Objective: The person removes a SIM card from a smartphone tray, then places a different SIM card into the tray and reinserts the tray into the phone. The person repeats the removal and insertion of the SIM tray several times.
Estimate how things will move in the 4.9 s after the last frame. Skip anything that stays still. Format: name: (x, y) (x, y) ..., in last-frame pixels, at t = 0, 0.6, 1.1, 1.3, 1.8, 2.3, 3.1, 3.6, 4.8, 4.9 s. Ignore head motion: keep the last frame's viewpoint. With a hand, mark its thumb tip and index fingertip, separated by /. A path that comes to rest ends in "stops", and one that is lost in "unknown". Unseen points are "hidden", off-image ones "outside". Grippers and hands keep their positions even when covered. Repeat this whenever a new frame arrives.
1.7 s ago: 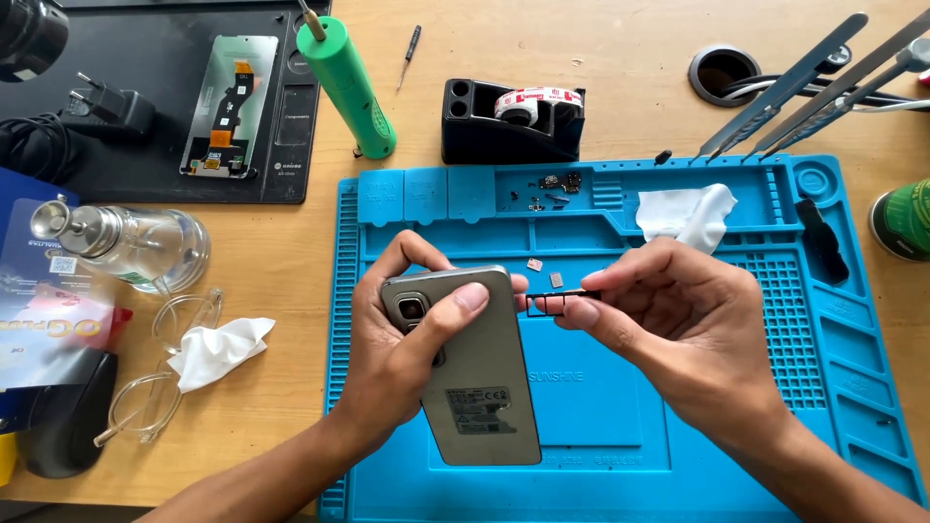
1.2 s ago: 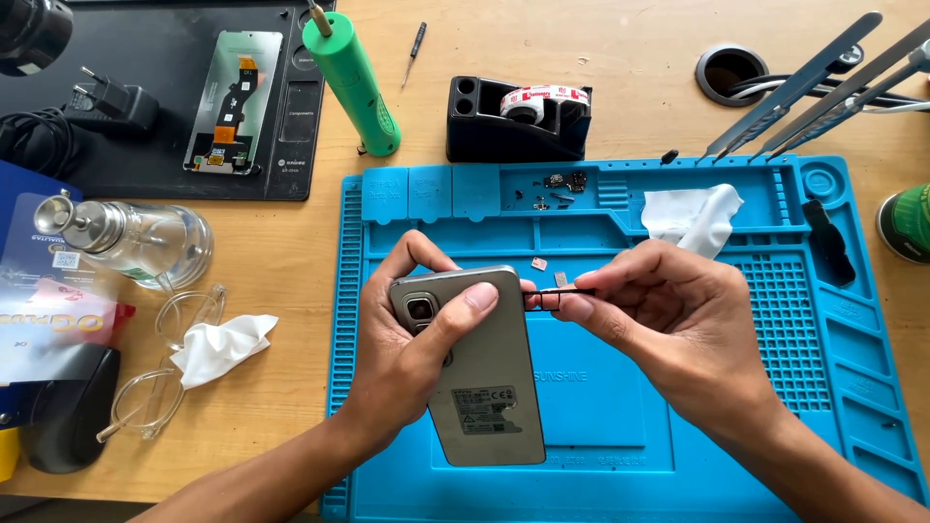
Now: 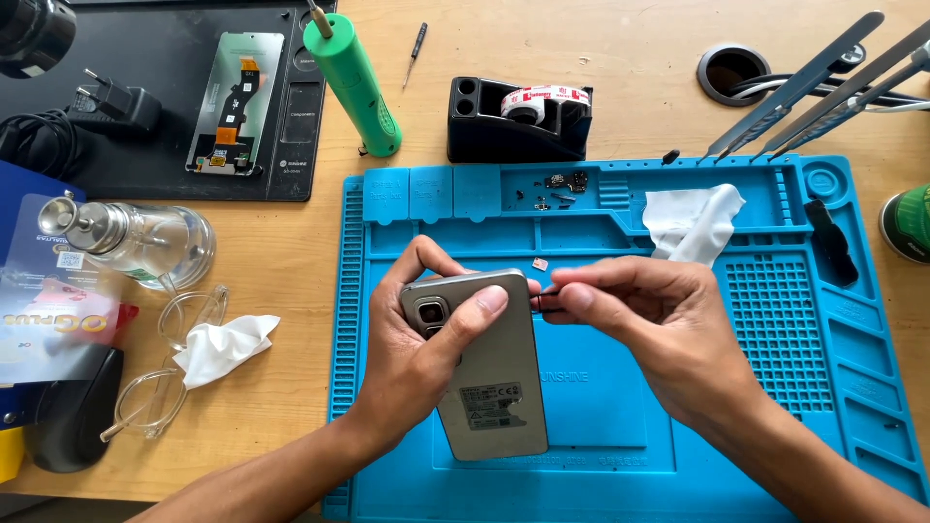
silver smartphone: (485, 369) (481, 368) (441, 352) (451, 365) (531, 376) (543, 343) (548, 351) (555, 345) stops
black SIM tray: (549, 302) (549, 300) (555, 340) (560, 361) (581, 381) (563, 370) (559, 399) (553, 382) stops
left hand: (495, 292)/(467, 291) (493, 290)/(460, 288) (509, 375)/(435, 321) (507, 395)/(456, 339) (538, 386)/(543, 354) (544, 371)/(540, 346) (536, 395)/(518, 371) (536, 382)/(514, 355) stops
right hand: (571, 295)/(553, 278) (567, 303)/(559, 291) (546, 389)/(556, 321) (545, 376)/(555, 347) (577, 385)/(589, 362) (563, 371)/(579, 345) (553, 391)/(577, 381) (578, 422)/(574, 394) (561, 402)/(591, 359) (577, 421)/(580, 392)

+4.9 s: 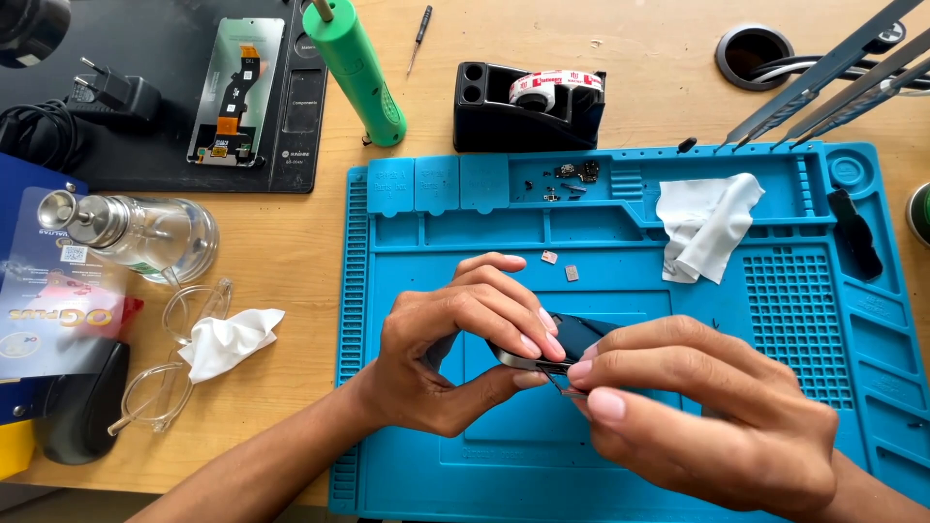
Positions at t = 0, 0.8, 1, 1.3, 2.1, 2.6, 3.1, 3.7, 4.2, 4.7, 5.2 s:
silver smartphone: (571, 343) (571, 343) (570, 342) (570, 341) (572, 341) (578, 340) (569, 353) (596, 364) (604, 360) (570, 283) (585, 240)
black SIM tray: (565, 384) hidden hidden hidden hidden hidden hidden hidden hidden (538, 412) (607, 363)
left hand: (547, 386)/(529, 358) (550, 383)/(533, 356) (550, 381)/(532, 353) (550, 380)/(532, 351) (549, 380)/(536, 352) (556, 381)/(546, 344) (555, 389)/(549, 352) (569, 422)/(569, 386) (559, 404)/(582, 387) (500, 395)/(543, 381) (524, 400)/(471, 152)
right hand: (589, 424)/(594, 396) (579, 401)/(568, 379) (578, 399)/(568, 377) (576, 394)/(566, 371) (577, 391)/(564, 374) (581, 372)/(571, 363) (580, 386)/(575, 375) (591, 414)/(601, 393) (585, 433)/(592, 401) (629, 388)/(625, 412) (617, 276)/(580, 229)

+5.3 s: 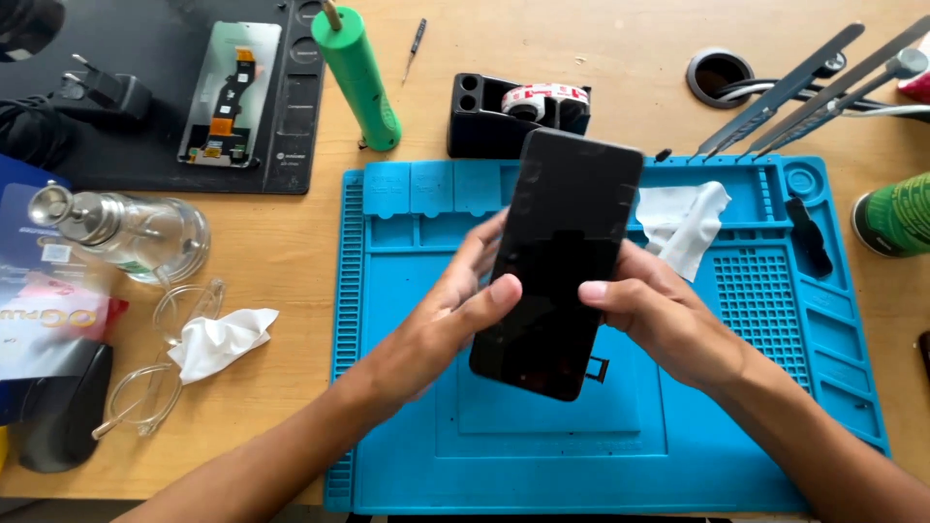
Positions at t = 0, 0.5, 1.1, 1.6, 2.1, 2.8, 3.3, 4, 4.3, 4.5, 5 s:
silver smartphone: (557, 264) (479, 228) (473, 224) (472, 222) (448, 206) (458, 213) stops
black SIM tray: (596, 369) (546, 298) (544, 297) (547, 290) (560, 294) (556, 310) stops
small gray and red SIM card: (559, 270) (559, 270) (559, 270) (559, 270) (559, 270) (559, 270) (564, 280) (561, 314) stops
left hand: (512, 280)/(528, 206) (417, 219)/(522, 212) (420, 217)/(509, 200) (414, 205)/(503, 194) (382, 188)/(471, 170) (407, 201)/(486, 182) (405, 201)/(487, 183) (402, 200)/(484, 179) stops
right hand: (590, 288)/(554, 253) (560, 273)/(552, 261) (548, 294)/(544, 265) (558, 284)/(539, 270) (575, 285)/(563, 281) (584, 281)/(571, 258) (572, 287)/(570, 285) (565, 324)/(557, 322) stops

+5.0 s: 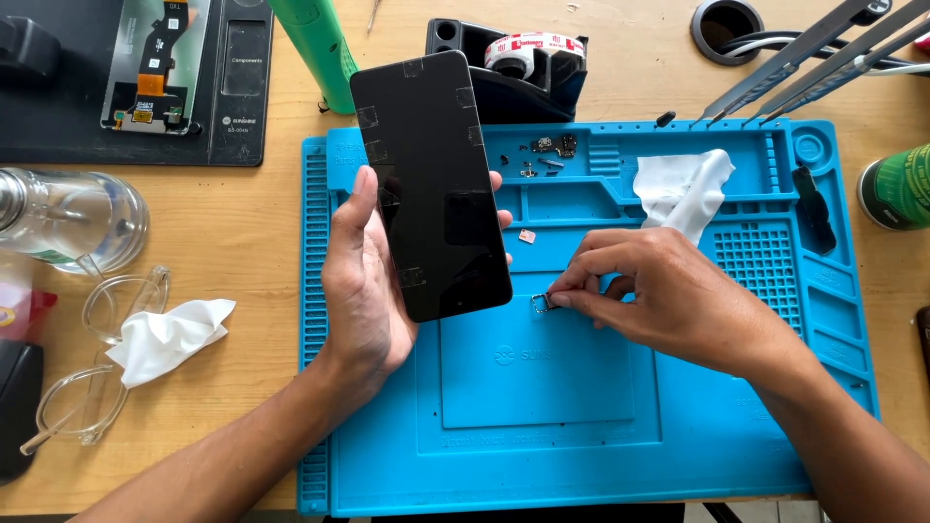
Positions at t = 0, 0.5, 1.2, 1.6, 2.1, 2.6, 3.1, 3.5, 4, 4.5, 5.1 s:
silver smartphone: (432, 187) (430, 187) (430, 187) (431, 188) (430, 187) (437, 195) (529, 336) (515, 382) stops
black SIM tray: (545, 302) (557, 298) (550, 306) (552, 295) (554, 299) (568, 270) (601, 237) (576, 281) (559, 290) (558, 297) (556, 289)
left hand: (364, 174)/(459, 147) (363, 176)/(457, 147) (366, 173)/(454, 145) (366, 173)/(457, 145) (366, 172)/(457, 147) (385, 174)/(472, 162) (550, 320)/(523, 215) (555, 360)/(550, 274) (520, 300)/(540, 297) (539, 312)/(537, 318) (537, 307)/(531, 297)
right hand: (556, 303)/(548, 307) (565, 318)/(548, 302) (565, 309)/(555, 313) (561, 295)/(545, 286) (562, 305)/(545, 296) (574, 278)/(562, 267) (615, 246)/(614, 220) (586, 288)/(584, 263) (570, 303)/(566, 269) (558, 312)/(552, 278) (548, 308)/(563, 270)

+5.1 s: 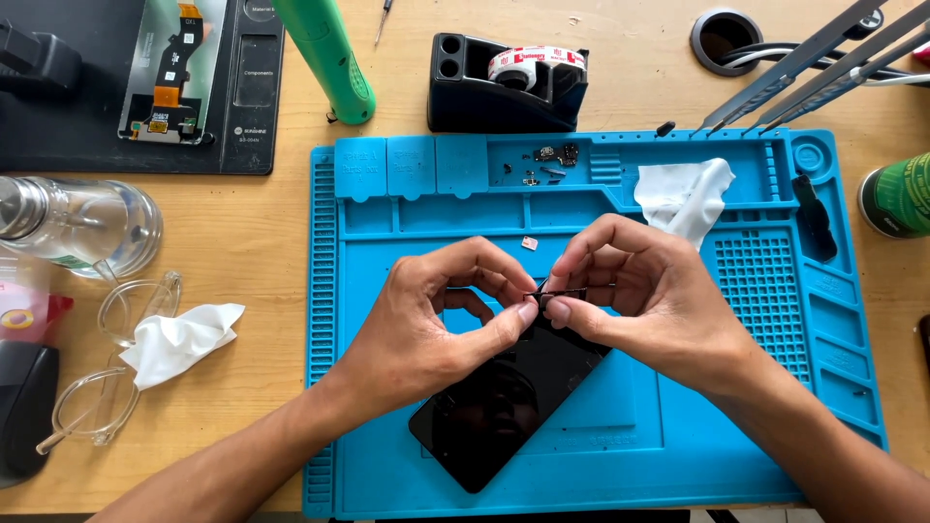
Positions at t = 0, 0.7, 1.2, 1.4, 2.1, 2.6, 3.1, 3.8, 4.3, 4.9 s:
black SIM tray: (552, 293) (560, 300) (539, 294) (545, 293) (543, 287) (546, 297) (553, 301) (540, 286) (541, 274) (543, 291)
small gray and red SIM card: hidden hidden hidden hidden (574, 274) (559, 293) (558, 309) (577, 263) (577, 267) (550, 289)
left hand: (536, 311)/(531, 302) (540, 316)/(531, 310) (535, 308)/(528, 299) (545, 321)/(542, 290) (535, 308)/(544, 273) (537, 314)/(554, 279) (539, 314)/(535, 295) (532, 302)/(545, 262) (526, 294)/(522, 267) (534, 310)/(541, 285)
right hand: (548, 313)/(563, 275) (551, 319)/(561, 290) (555, 311)/(545, 290) (563, 294)/(558, 286) (595, 287)/(573, 257) (581, 299)/(560, 288) (568, 314)/(571, 289) (588, 274)/(562, 246) (589, 271)/(590, 266) (556, 288)/(572, 282)

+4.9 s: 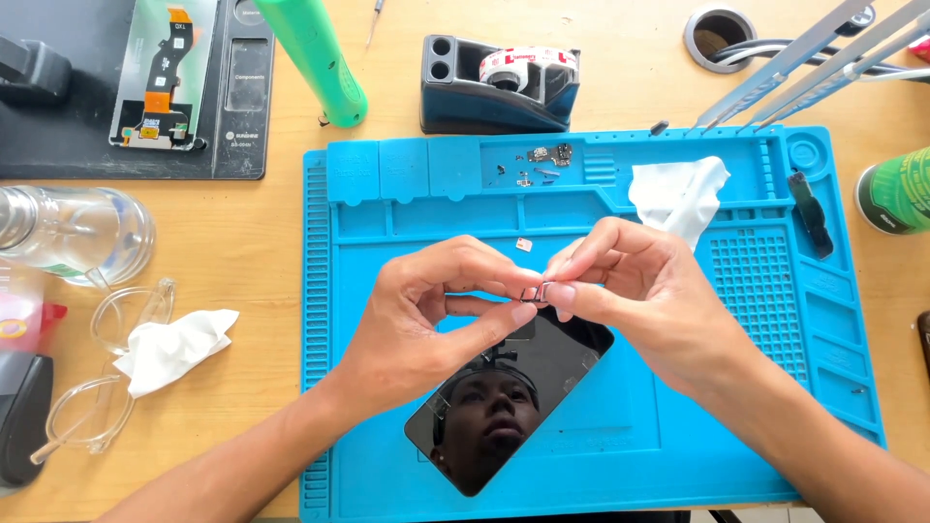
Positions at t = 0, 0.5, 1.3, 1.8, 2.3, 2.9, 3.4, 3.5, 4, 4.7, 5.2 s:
small gray and red SIM card: (543, 292) (540, 292) (542, 290) (539, 291) (596, 256) (601, 257) (554, 290) (549, 294) (543, 300) (538, 305) (535, 295)
left hand: (527, 313)/(533, 288) (526, 311)/(528, 287) (526, 311)/(528, 287) (526, 312)/(530, 283) (527, 315)/(532, 280) (527, 320)/(536, 288) (526, 318)/(534, 286) (527, 315)/(535, 286) (536, 330)/(538, 287) (532, 318)/(520, 294) (526, 303)/(521, 288)
right hand: (550, 290)/(566, 285) (549, 293)/(574, 286) (554, 299)/(569, 278) (558, 298)/(549, 286) (613, 252)/(614, 248) (610, 269)/(617, 254) (574, 288)/(555, 272) (563, 291)/(549, 275) (551, 302)/(549, 284) (543, 309)/(553, 296) (536, 306)/(549, 292)

